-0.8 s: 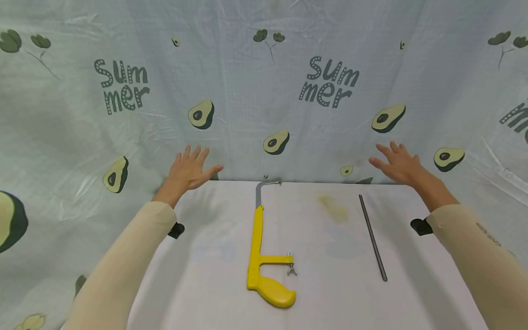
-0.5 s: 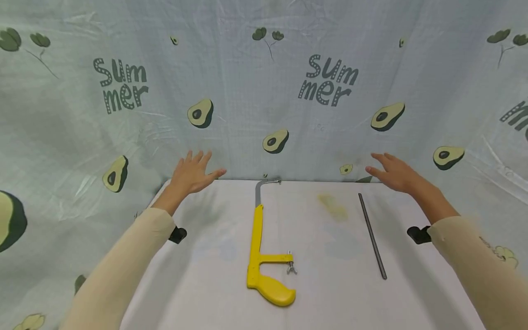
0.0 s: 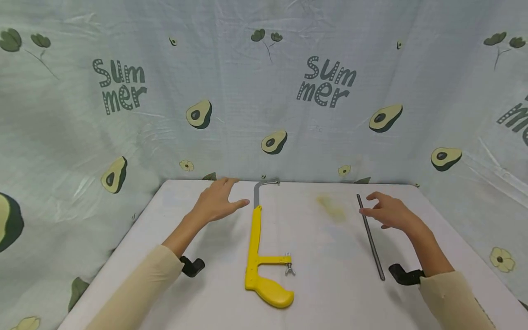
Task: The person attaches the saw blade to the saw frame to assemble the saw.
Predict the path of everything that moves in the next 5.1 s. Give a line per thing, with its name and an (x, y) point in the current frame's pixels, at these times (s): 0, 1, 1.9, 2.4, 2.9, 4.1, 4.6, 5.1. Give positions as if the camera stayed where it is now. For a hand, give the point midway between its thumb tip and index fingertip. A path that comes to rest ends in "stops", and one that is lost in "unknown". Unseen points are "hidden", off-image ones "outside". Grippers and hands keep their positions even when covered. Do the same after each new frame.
thin metal saw blade: (370, 237) (370, 237) (372, 235) (364, 230) (343, 218) (286, 215) stops
left hand: (239, 191) (284, 246) (281, 264) (279, 263) stops
right hand: (361, 206) (369, 238) (371, 241) (362, 233) (340, 220) (285, 218) stops

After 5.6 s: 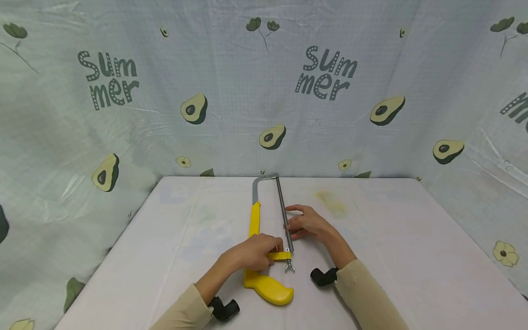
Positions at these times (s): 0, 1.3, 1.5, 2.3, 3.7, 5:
right hand: (283, 217) (281, 218) (281, 218) (282, 222) (286, 270) (288, 272)

